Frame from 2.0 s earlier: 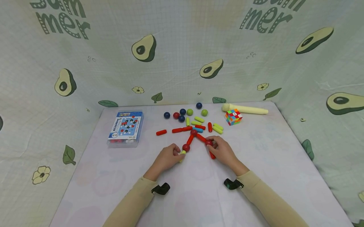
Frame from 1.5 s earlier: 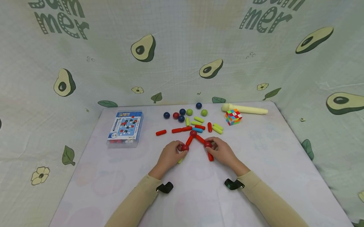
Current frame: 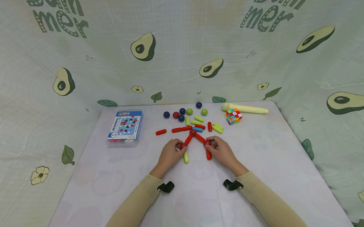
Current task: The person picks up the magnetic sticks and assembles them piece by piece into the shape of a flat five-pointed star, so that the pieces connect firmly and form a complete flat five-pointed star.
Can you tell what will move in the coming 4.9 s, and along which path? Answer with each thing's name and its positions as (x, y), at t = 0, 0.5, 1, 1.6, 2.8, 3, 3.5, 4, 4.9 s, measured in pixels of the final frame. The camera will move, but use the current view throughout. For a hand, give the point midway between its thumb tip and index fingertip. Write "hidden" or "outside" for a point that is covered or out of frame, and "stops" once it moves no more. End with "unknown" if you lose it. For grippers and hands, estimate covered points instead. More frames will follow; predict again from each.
green magnetic ball: (204, 112) (204, 112) (204, 112) (204, 112) (201, 135) (198, 145) (194, 163) (190, 164) (189, 165)
right hand: (208, 144) (207, 144) (211, 130) (207, 112) (202, 137) (199, 148) (195, 166) (192, 168) (208, 144)

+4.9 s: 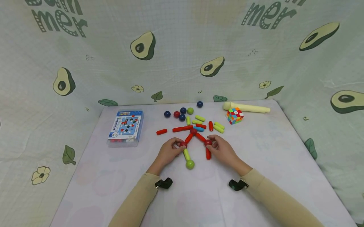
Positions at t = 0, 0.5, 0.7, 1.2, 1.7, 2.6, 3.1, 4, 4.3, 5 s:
dark blue magnetic ball: (167, 114) (167, 114) (167, 114) (167, 114) (167, 114) (167, 115) (167, 116) (190, 138) (198, 151) (203, 162)
left hand: (185, 146) (184, 146) (184, 146) (184, 145) (168, 125) (168, 114) (168, 116) (192, 139) (201, 153) (205, 164)

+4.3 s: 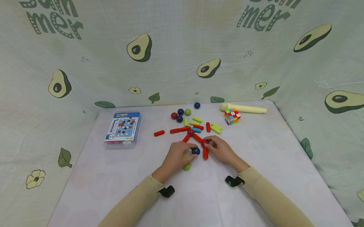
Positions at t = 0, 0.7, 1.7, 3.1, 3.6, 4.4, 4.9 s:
dark blue magnetic ball: (196, 151) (201, 163) stops
red magnetic stick: (175, 131) (175, 131) (175, 131) (176, 130) (176, 131) (175, 132) (183, 142)
left hand: (198, 154) (202, 165) (203, 165) (176, 133) (179, 132) (178, 132) (187, 143)

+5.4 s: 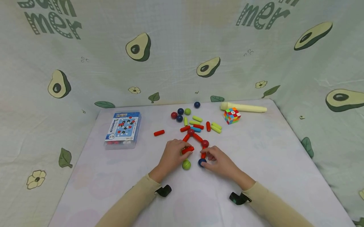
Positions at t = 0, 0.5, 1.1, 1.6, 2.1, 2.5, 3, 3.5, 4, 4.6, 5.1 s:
red magnetic stick: (188, 150) (191, 156) (196, 160) (196, 163) (197, 161) (196, 161) (194, 165) stops
left hand: (192, 151) (197, 158) (200, 163) (198, 165) (198, 163) (196, 165) (184, 153) (180, 147) (179, 145) (177, 145) (176, 144)
right hand: (203, 160) (206, 161) (207, 161) (206, 160) (207, 160) (207, 161) (209, 157) (207, 147) stops

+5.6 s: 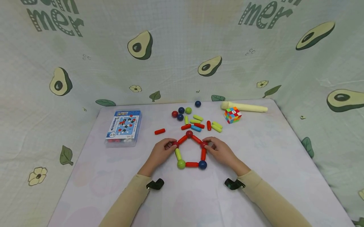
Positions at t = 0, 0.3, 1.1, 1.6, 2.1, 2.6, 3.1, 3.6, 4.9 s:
magnetic stick and ball assembly: (190, 146) (190, 146) (191, 146) (190, 146) (190, 145) (187, 145) (179, 143) stops
green magnetic ball: (181, 165) (181, 165) (182, 165) (182, 165) (182, 165) (178, 164) (170, 162) hidden hidden
dark blue magnetic ball: (202, 165) (202, 165) (203, 163) (203, 163) (203, 163) (199, 163) (191, 159) stops
red magnetic stick: (192, 165) (192, 165) (192, 164) (193, 164) (192, 164) (189, 164) (180, 160) stops
left hand: (177, 145) (177, 145) (178, 146) (178, 147) (177, 146) (174, 145) (165, 142) (185, 152) (194, 161)
right hand: (205, 145) (205, 145) (206, 145) (205, 144) (205, 144) (205, 145) (210, 141) (219, 132) (222, 134)

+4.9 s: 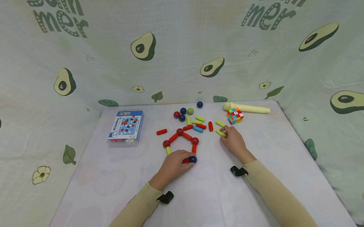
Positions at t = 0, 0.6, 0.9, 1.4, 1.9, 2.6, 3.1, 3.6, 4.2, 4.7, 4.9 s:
lime green magnetic stick: (221, 133) (206, 158) (203, 157) stops
red magnetic stick: (210, 126) (210, 126) (210, 126) (210, 126) (210, 126) (213, 130) (213, 139) (204, 146) stops
right hand: (224, 135) (207, 161) (204, 161) (205, 155) (214, 133) (212, 131) (212, 141) (205, 147) (205, 146) (205, 143) (208, 134)

